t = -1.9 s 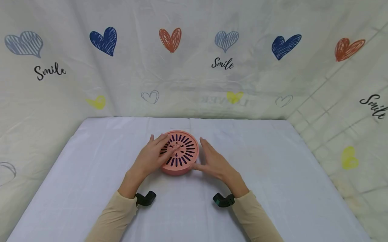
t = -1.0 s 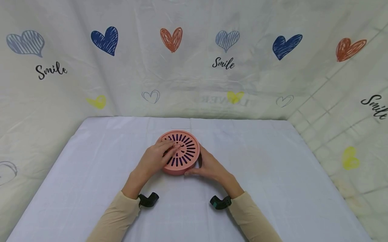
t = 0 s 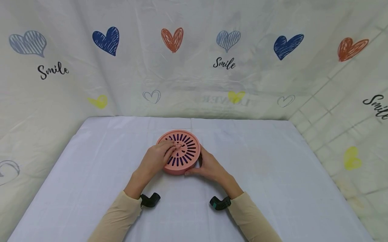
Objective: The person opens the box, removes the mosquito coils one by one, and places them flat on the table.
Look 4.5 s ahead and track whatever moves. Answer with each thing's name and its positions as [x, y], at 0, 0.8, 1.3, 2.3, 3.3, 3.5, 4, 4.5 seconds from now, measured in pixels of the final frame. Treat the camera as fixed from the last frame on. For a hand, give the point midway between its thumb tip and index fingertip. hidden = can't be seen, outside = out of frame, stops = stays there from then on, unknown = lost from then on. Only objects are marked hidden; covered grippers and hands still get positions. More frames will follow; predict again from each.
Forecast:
pink slotted round lid: [179, 149] [177, 147] [173, 144] [155, 139] [136, 139] [132, 140] [125, 142] [122, 144]
left hand: [180, 146] [178, 143] [174, 142] [157, 136] [137, 136] [133, 138] [126, 140] [122, 142]

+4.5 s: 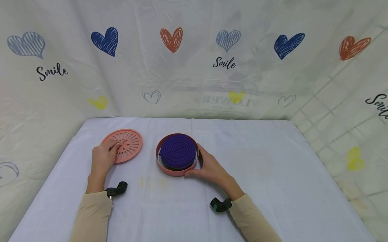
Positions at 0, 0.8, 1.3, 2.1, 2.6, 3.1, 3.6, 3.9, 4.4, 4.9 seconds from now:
left hand: [121, 143] [122, 143] [121, 139] [140, 130] [154, 135] [158, 139] [162, 141] stops

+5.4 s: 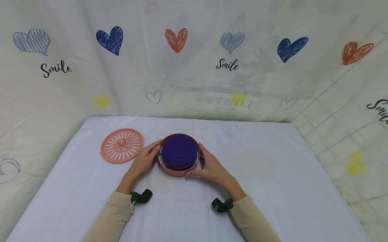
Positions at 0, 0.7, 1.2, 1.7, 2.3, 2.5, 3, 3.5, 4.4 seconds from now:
right hand: [198, 158] [195, 145] [192, 143] [191, 145] [191, 146] [190, 146] [190, 146] [190, 145] [192, 144]

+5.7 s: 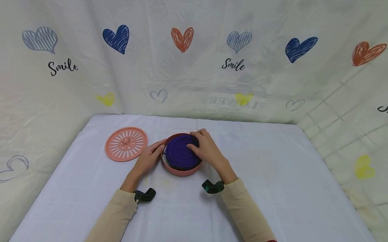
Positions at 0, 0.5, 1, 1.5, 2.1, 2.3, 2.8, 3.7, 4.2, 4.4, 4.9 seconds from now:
purple mosquito coil: [184, 152] [184, 151] [185, 152] [185, 153] [185, 153] [185, 154] [186, 154] [187, 150] [196, 139] [199, 136] [205, 130]
right hand: [194, 140] [194, 139] [195, 140] [198, 144] [200, 148] [201, 149] [201, 150] [204, 144] [211, 136] [213, 134] [220, 130]

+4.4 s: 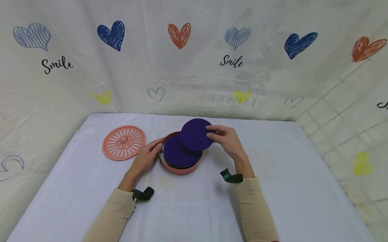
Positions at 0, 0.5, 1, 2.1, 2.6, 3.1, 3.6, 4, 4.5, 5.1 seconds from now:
purple mosquito coil: [197, 134] [203, 129] [209, 126] [216, 129] stops
right hand: [212, 132] [218, 128] [223, 126] [228, 130] [227, 130] [226, 130] [226, 129] [227, 130] [228, 131] [229, 132]

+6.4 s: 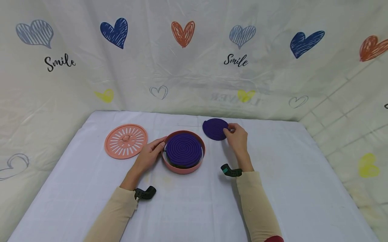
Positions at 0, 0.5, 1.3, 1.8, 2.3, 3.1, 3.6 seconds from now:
right hand: [232, 127] [229, 124] [220, 124] [214, 125] [206, 128] [197, 136] [196, 137]

